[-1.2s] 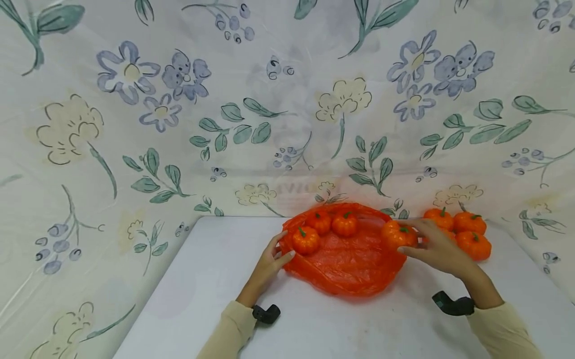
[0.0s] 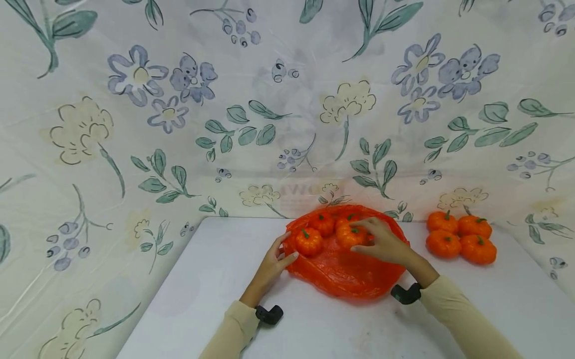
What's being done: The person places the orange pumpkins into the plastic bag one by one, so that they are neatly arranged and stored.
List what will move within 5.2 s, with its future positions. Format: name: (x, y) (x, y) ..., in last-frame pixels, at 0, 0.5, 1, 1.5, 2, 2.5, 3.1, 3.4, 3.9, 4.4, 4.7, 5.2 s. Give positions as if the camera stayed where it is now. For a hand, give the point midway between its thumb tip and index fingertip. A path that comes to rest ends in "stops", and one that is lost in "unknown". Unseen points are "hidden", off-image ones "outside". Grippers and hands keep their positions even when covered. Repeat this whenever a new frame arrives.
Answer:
small orange pumpkin: (352, 236) (336, 244) (325, 253) (321, 256) stops
right hand: (334, 237) (317, 244) (307, 252) (304, 256) (303, 260) (302, 261) (303, 260) (304, 257) (348, 240) (445, 223) (462, 228) (461, 237)

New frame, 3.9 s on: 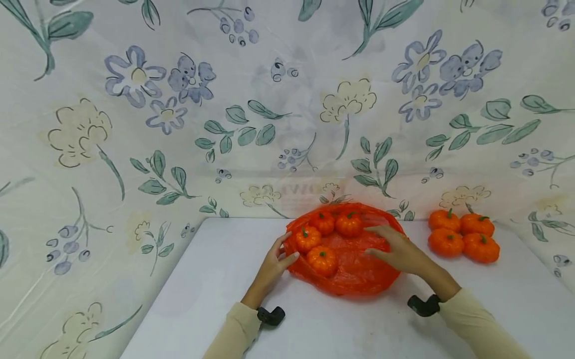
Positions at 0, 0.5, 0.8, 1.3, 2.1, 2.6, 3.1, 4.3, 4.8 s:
small orange pumpkin: (482, 248) (482, 248) (482, 248) (482, 248) (480, 247) (481, 246) (487, 242) (409, 219) (377, 219)
right hand: (349, 240) (448, 222) (465, 226) (463, 236) (462, 241) (463, 241) (469, 237) (391, 216) (359, 217)

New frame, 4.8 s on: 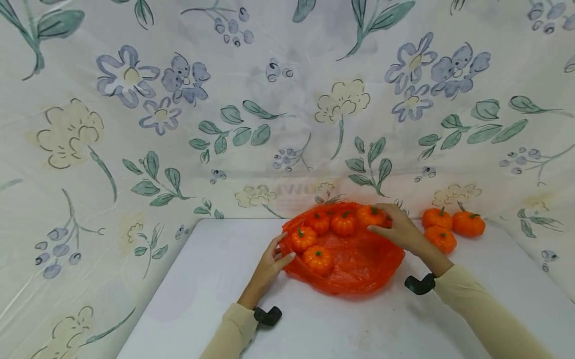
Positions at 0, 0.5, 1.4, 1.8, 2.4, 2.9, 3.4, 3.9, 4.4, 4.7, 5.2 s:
small orange pumpkin: (372, 217) (368, 224) (367, 227) (367, 228) (368, 228) (369, 229) stops
right hand: (354, 216) (350, 223) (351, 226) (350, 227) (354, 229) (357, 229) (359, 231) (361, 230) (400, 214) (420, 220) (426, 229)

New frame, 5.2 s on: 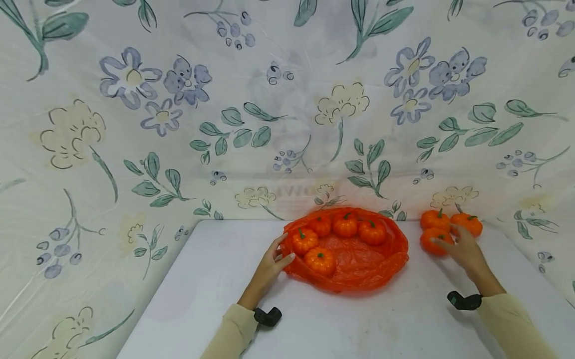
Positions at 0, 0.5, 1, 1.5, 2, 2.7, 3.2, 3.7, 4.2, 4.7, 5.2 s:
small orange pumpkin: (436, 241) (436, 241) (436, 241) (437, 242) (442, 234) (396, 215) (366, 219) (349, 218) (339, 222) (332, 229) (333, 234)
right hand: (424, 230) (421, 234) (421, 235) (423, 236) (427, 228) (381, 211) (350, 215) (334, 215) (322, 220) (317, 226) (317, 232)

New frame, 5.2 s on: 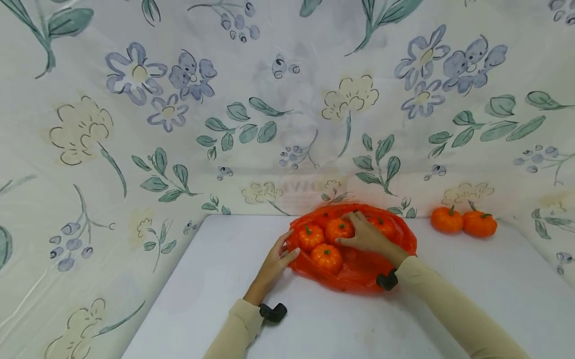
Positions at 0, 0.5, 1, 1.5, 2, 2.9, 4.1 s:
right hand: (323, 229) (323, 233) (323, 235) (324, 236) (326, 233) (376, 206) (469, 213)

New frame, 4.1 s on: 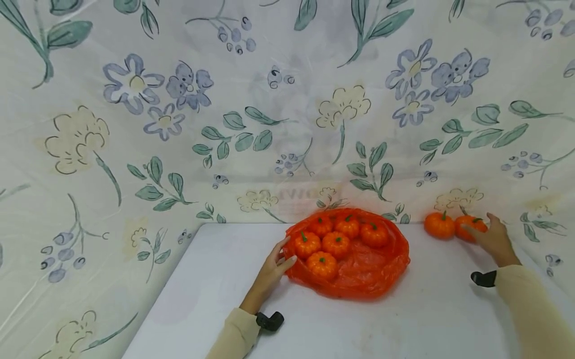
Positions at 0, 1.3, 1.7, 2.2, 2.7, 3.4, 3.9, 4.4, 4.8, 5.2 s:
small orange pumpkin: (470, 228) (480, 224) (474, 219) (444, 216) (411, 222) (380, 235) (370, 245) (369, 249) stops
right hand: (460, 218) (469, 222) (463, 214) (431, 212) (396, 219) (367, 231) (355, 241) (354, 246) stops

